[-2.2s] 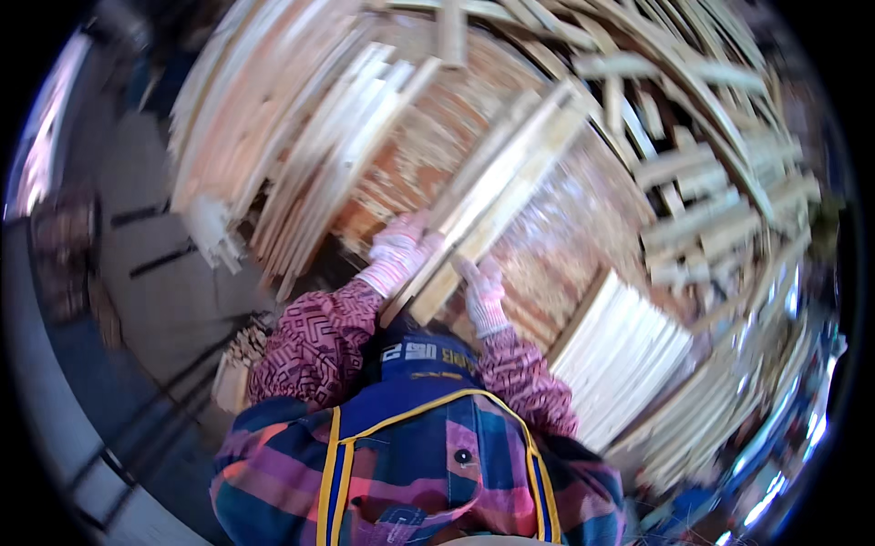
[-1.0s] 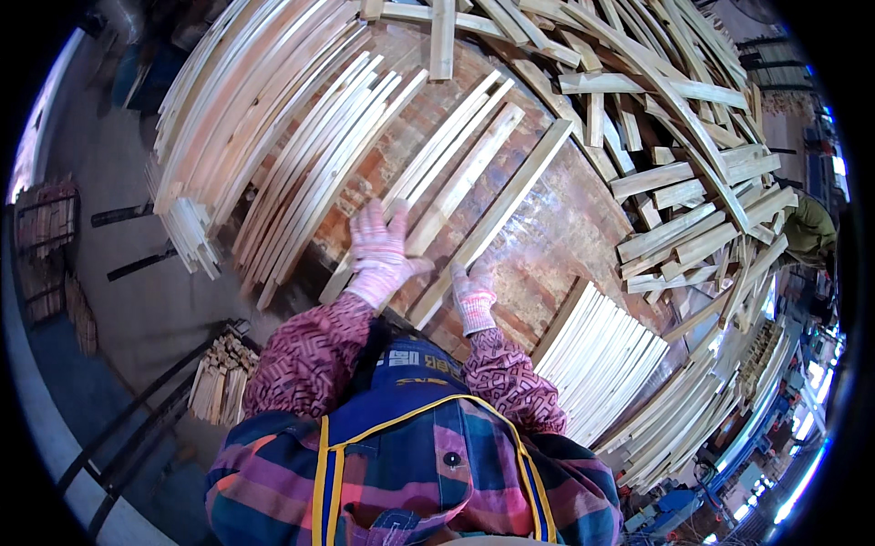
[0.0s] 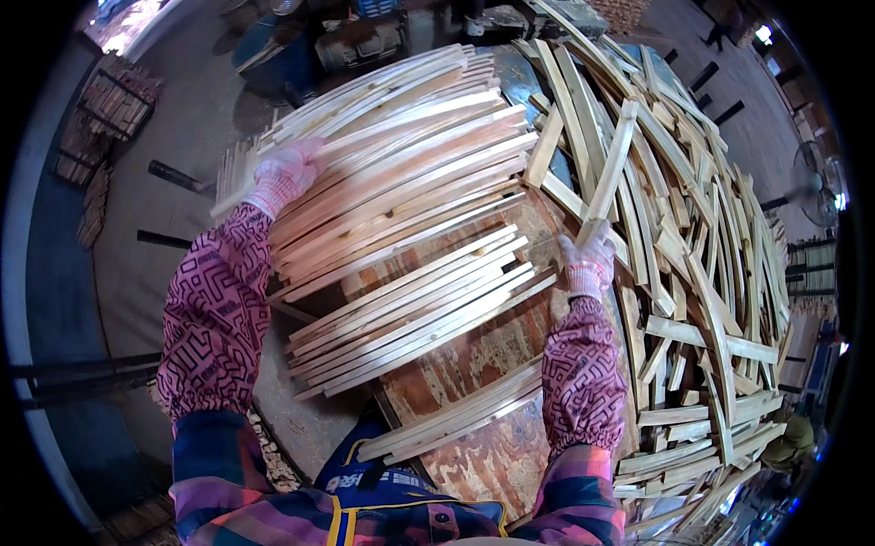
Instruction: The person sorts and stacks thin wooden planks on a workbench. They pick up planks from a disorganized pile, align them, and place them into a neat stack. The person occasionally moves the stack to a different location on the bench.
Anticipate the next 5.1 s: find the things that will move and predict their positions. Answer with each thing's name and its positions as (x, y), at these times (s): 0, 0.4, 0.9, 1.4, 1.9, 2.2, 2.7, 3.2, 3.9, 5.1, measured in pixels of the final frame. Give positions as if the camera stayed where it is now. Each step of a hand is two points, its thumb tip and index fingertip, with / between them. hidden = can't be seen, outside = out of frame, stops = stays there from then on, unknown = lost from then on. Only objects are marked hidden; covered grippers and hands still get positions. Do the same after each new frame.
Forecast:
pale wooden plank: (390, 128) (408, 149) hidden hidden hidden hidden hidden hidden hidden hidden
pale wooden plank: (611, 167) (613, 234) (529, 393) (509, 364) (509, 364) (509, 364) (509, 364) (509, 364) hidden hidden
long pale wooden plank: (703, 300) (703, 300) (703, 300) (700, 326) (631, 353) (596, 369) (507, 397) stops
whitish wooden plank: (714, 340) (714, 340) (714, 340) (714, 340) (720, 335) (649, 406) (611, 412) (575, 407) (492, 332) (402, 181)
light tan wooden plank: hidden hidden hidden hidden hidden hidden hidden hidden (645, 238) (579, 429)
left hand: (320, 163)/(325, 144) (342, 205)/(344, 143) (496, 412)/(510, 360) (554, 421)/(576, 380) (624, 408)/(623, 402) (596, 411)/(595, 397) (540, 472)/(558, 426) (546, 408)/(553, 432) (484, 340)/(500, 339) (388, 231)/(399, 178)
right hand: (567, 241)/(605, 222) (612, 277)/(599, 256) (450, 455)/(475, 438) (710, 383)/(717, 374) (713, 325)/(721, 339) (670, 396)/(665, 387) (586, 426)/(585, 418) (671, 352)/(675, 343) (651, 293)/(662, 266) (529, 481)/(521, 476)

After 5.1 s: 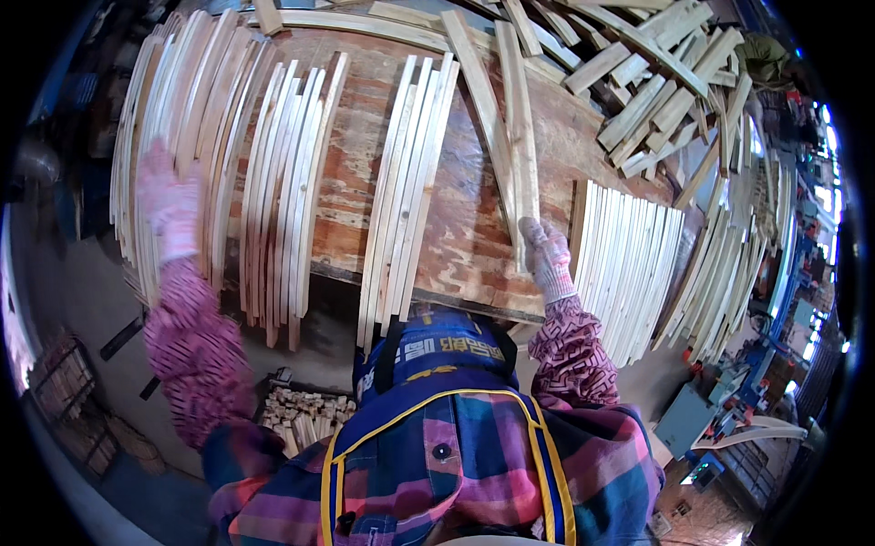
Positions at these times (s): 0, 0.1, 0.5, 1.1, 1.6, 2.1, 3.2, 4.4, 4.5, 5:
light tan wooden plank: (520, 136) (481, 148) (334, 148) hidden hidden hidden hidden hidden hidden hidden
tan wooden plank: (483, 116) (483, 116) (502, 106) (384, 92) (162, 130) hidden hidden hidden hidden hidden
thin pale wooden plank: hidden hidden hidden hidden (342, 22) (460, 50) (253, 116) hidden hidden hidden
light tan wooden plank: hidden hidden hidden hidden hidden hidden outside (474, 175) (428, 187) hidden
bundle of pale planks: hidden hidden hidden (400, 180) (400, 180) (400, 180) (400, 180) (400, 180) (400, 180) (469, 225)
left hand: (199, 170)/(168, 137) (353, 182)/(328, 143) (336, 222)/(316, 199) (397, 160)/(376, 144) (170, 199)/(147, 169) (280, 140)/(266, 99) (269, 165)/(254, 164) (283, 158)/(269, 130) (345, 159)/(342, 129) (475, 148)/(458, 92)
right hand: (526, 219)/(519, 222) (474, 253)/(471, 252) (490, 186)/(516, 160) (425, 181)/(421, 172) (409, 42)/(400, 16) (513, 103)/(502, 118) (506, 7)/(510, 2) (461, 212)/(474, 187) (435, 206)/(450, 175) (517, 125)/(536, 96)

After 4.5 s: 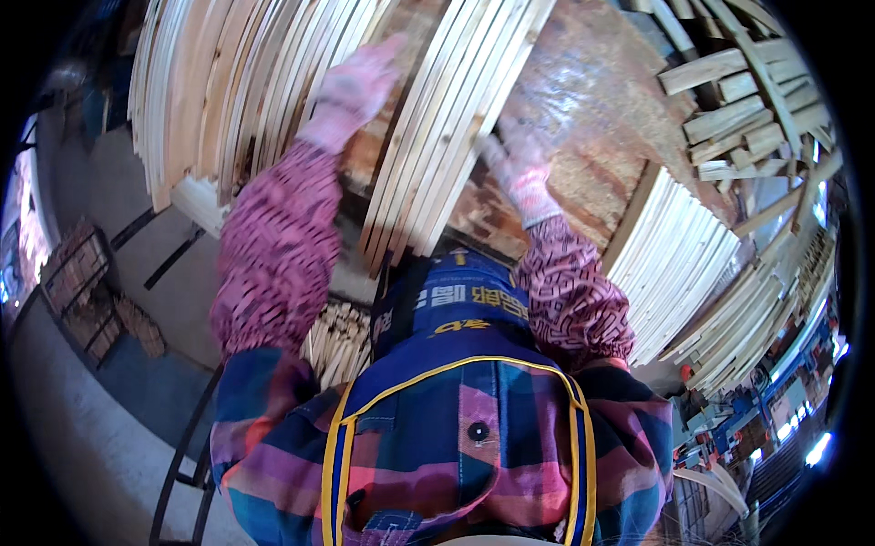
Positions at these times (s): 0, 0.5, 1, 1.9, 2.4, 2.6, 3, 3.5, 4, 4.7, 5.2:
bundle of pale planks: (448, 116) (522, 187) (727, 335) (549, 164) (687, 310) stops
pinkish tan wooden plank: hidden hidden hidden hidden hidden hidden (729, 131) (757, 127) (770, 152) (319, 103) (237, 31)
greyish wooden plank: hidden hidden hidden hidden (762, 71) (762, 71) (762, 71) (762, 71) (703, 49) (538, 18) (533, 11)
tan wooden plank: hidden hidden hidden hidden hidden hidden (795, 143) (795, 143) (785, 118) (630, 79) (627, 66)
left hand: (394, 64)/(397, 31) (559, 87)/(550, 12) (649, 291)/(714, 162) (518, 190)/(489, 146) (639, 350)/(649, 309) (641, 363)/(647, 323) (687, 145)/(690, 122) (661, 127)/(663, 103) (754, 162)/(743, 151) (304, 180)/(288, 149) (231, 71)/(231, 43)
right hand: (488, 139)/(514, 110) (616, 79)/(646, 55) (674, 246)/(720, 225) (543, 197)/(577, 186) (661, 346)/(677, 336) (674, 345)/(681, 336) (689, 327)/(699, 331) (704, 132)/(721, 145) (718, 136)/(730, 143) (572, 170)/(601, 163) (466, 24)/(527, 26)

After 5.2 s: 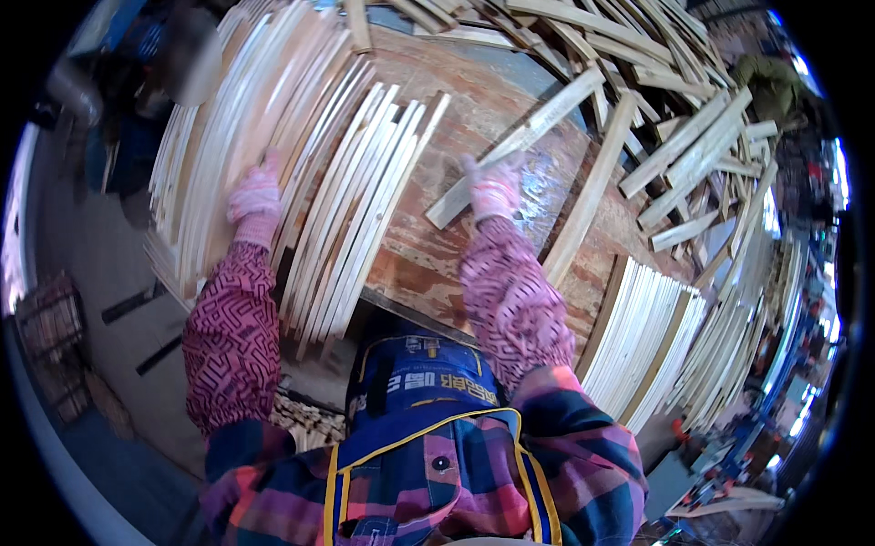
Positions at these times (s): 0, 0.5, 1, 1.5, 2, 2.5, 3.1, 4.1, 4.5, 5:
greyish wooden plank: (517, 143) (495, 211) (469, 190) stops
tan wooden plank: (595, 184) (595, 184) (574, 238) (340, 146) (269, 125) hidden hidden hidden hidden hidden
pale wooden plank: (588, 206) (582, 210) (575, 214) (553, 225) (547, 232) (473, 205) hidden (463, 192) stops
whitish wooden plank: hidden hidden hidden hidden hidden hidden (546, 49) (481, 199) stops
pinkish tan wooden plank: hidden hidden hidden hidden hidden hidden hidden outside (459, 54) (427, 109)
left hand: (266, 182)/(267, 153) (483, 260)/(468, 241) (539, 274)/(546, 261) (317, 231)/(300, 208) (252, 174)/(248, 148) (468, 262)/(450, 218) (529, 104)/(509, 82) (470, 244)/(460, 205) (496, 98)/(494, 94) (467, 189)/(459, 173)
right hand: (473, 162)/(515, 160) (504, 253)/(518, 246) (551, 274)/(546, 270) (513, 279)/(556, 255) (518, 284)/(521, 270) (487, 274)/(488, 257) (539, 106)/(535, 94) (486, 49)/(501, 36) (511, 17)/outside (513, 63)/(518, 47)

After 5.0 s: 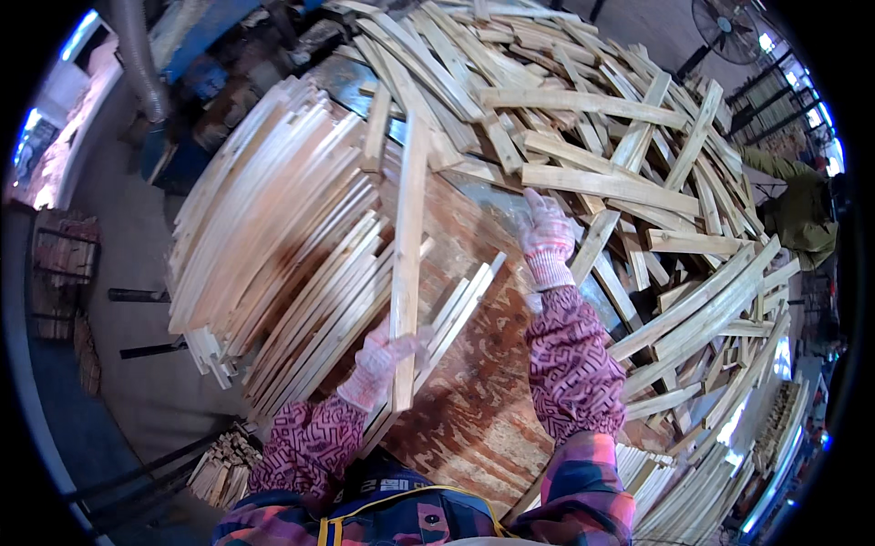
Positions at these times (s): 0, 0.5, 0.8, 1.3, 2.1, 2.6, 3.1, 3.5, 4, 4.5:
pinkish tan wooden plank: (409, 253) (356, 290) (382, 255) (400, 275) (444, 358) (482, 370) (493, 375) (440, 305) (401, 269) (315, 321)
greyish wooden plank: hidden hidden (439, 75) (546, 190) (548, 291) (597, 387) (680, 511) hidden hidden hidden
yellowish wooden plank: hidden hidden hidden hidden hidden hidden hidden hidden (441, 64) (474, 205)
left hand: (419, 343)/(423, 323) (402, 324)/(391, 274) (349, 334)/(327, 308) (382, 348)/(384, 331) (445, 409)/(440, 376) (466, 415)/(468, 382) (478, 410)/(485, 384) (420, 385)/(423, 352) (382, 358)/(381, 333) (328, 402)/(327, 379)
right hand: (520, 213)/(532, 194) (431, 313)/(410, 263) (483, 136)/(501, 123) (611, 287)/(600, 289) (522, 394)/(554, 377) (565, 463)/(560, 442) (670, 477)/(692, 476) (537, 203)/(545, 182) (478, 109)/(483, 115) (512, 309)/(513, 297)

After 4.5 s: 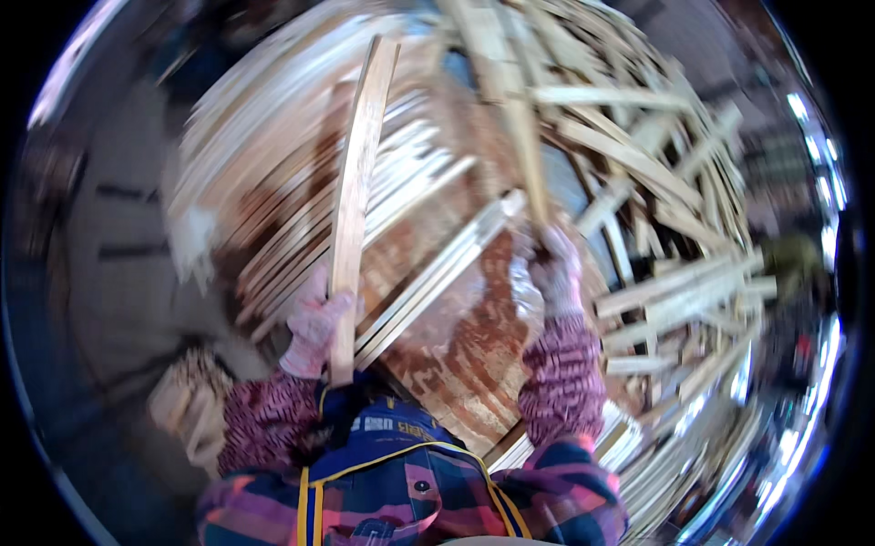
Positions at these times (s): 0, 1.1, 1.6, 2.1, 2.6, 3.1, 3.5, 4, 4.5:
pinkish tan wooden plank: (354, 205) (190, 198) hidden hidden hidden hidden hidden hidden hidden
yellowish wooden plank: (524, 136) hidden (529, 317) (626, 446) hidden hidden hidden hidden hidden
pale knotty wooden plank: hidden hidden hidden hidden hidden (553, 54) (566, 106) (519, 204) (351, 223)
bark-edged wooden plank: (608, 97) (608, 97) (608, 97) (608, 97) (608, 97) (619, 102) (660, 154) (609, 243) (670, 394)
left hand: (350, 293)/(351, 270) (191, 204)/(188, 208) (162, 199)/(144, 197) (430, 285)/(436, 242) (500, 190)/(507, 164) (547, 125)/(547, 123) (558, 198)/(552, 196) (438, 314)/(439, 298) (281, 314)/(268, 276)
right hand: (537, 237)/(540, 226) (426, 323)/(435, 330) (457, 366)/(464, 370) (555, 486)/(558, 489) (625, 417)/(650, 416) (572, 120)/(573, 86) (605, 208)/(601, 196) (542, 317)/(575, 318) (580, 444)/(601, 445)

